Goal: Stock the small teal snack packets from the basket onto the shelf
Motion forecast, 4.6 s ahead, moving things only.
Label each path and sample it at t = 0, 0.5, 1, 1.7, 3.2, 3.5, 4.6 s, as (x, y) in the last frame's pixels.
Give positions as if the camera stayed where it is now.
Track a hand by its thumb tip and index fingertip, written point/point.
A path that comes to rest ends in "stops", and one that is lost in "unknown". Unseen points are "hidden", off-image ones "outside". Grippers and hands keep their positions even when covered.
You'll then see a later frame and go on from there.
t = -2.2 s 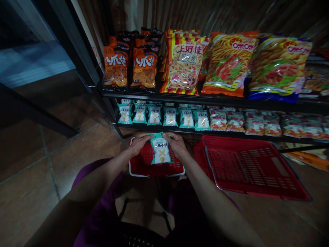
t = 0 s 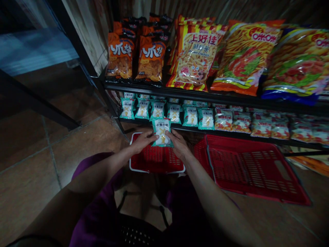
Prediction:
small teal snack packet: (162, 132) (161, 131) (155, 128) stops
right hand: (166, 131)/(165, 128) (166, 129)/(165, 129) (161, 136)/(164, 136) (161, 136)/(163, 134) stops

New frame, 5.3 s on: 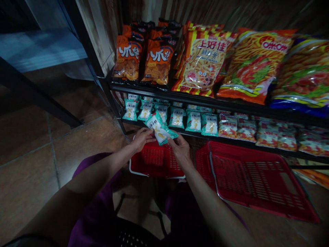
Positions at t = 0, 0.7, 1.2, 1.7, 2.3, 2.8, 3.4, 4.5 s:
small teal snack packet: (160, 129) (158, 131) (153, 130) (155, 132) (154, 134) (153, 135) (155, 134) (161, 129)
left hand: (154, 128)/(152, 131) (149, 121)/(155, 123) (144, 120)/(148, 122) (147, 122)/(151, 123) (148, 121)/(148, 121) (145, 120)/(147, 121) (146, 117)/(152, 121) (161, 135)/(160, 129)
right hand: (168, 137)/(169, 131) (165, 145)/(156, 139) (165, 141)/(168, 140) (161, 141)/(163, 143) (159, 144)/(161, 144) (159, 145)/(162, 146) (159, 146)/(162, 147) (161, 142)/(164, 144)

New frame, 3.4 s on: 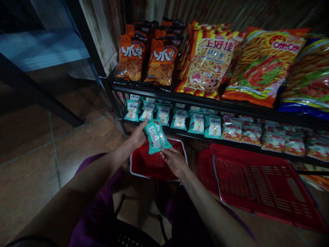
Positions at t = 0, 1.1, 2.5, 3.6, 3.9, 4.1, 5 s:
small teal snack packet: (157, 136) (163, 131) (168, 139) (165, 133) (163, 134) (161, 135) (160, 134)
left hand: (148, 119)/(154, 122) (163, 137)/(162, 130) (165, 151)/(166, 135) unknown
right hand: (161, 148)/(164, 150) (163, 145)/(166, 146) (174, 135)/(174, 134) (169, 139)/(171, 135) (168, 140)/(170, 135) (166, 141)/(168, 135) (160, 146)/(162, 145)

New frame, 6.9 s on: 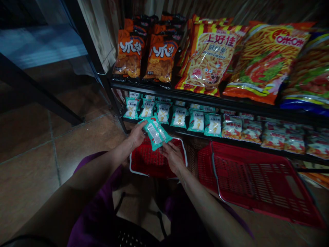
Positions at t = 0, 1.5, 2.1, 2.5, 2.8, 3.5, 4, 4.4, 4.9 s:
small teal snack packet: (156, 132) (158, 131) (158, 133) (158, 133) (157, 134) (157, 132) (158, 131) (168, 132) (169, 132)
left hand: (148, 121)/(148, 121) (158, 128)/(156, 127) (159, 130)/(157, 128) (159, 130)/(157, 129) (159, 130)/(157, 129) (159, 130)/(157, 129) (160, 130)/(157, 127) (160, 129)/(162, 128) (158, 129)/(157, 129)
right hand: (162, 142)/(163, 143) (163, 142)/(164, 143) (168, 143)/(174, 134) (169, 144)/(167, 138) (167, 145)/(164, 137) (165, 146)/(164, 135) (161, 146)/(164, 134) (160, 143)/(170, 132) (167, 140)/(170, 135)

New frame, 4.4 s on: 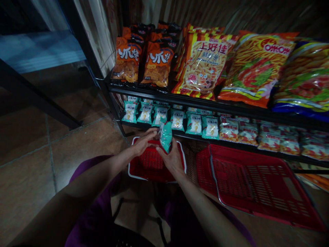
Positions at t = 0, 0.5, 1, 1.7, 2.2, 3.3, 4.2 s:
small teal snack packet: (166, 136) (167, 135) (160, 138) stops
right hand: (158, 147)/(168, 136) (165, 143)/(168, 138) (161, 147)/(162, 140) stops

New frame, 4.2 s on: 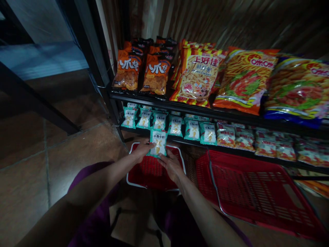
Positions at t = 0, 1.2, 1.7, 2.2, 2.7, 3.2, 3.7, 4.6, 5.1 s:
small teal snack packet: (158, 143) (161, 146) (160, 145) (159, 144) (158, 143) (156, 142) (159, 143) (164, 146) (166, 144)
left hand: (158, 144)/(156, 142) (162, 142)/(158, 141) (161, 142)/(158, 140) (159, 141)/(157, 140) (159, 142)/(156, 140) (158, 138)/(156, 138) (161, 138)/(159, 139) (166, 143)/(163, 142) (168, 142)/(165, 141)
right hand: (159, 153)/(161, 148) (165, 151)/(167, 149) (164, 152)/(165, 149) (162, 151)/(164, 148) (160, 149)/(162, 147) (160, 148)/(161, 146) (163, 149)/(163, 147) (168, 153)/(168, 151) (173, 151)/(174, 147)

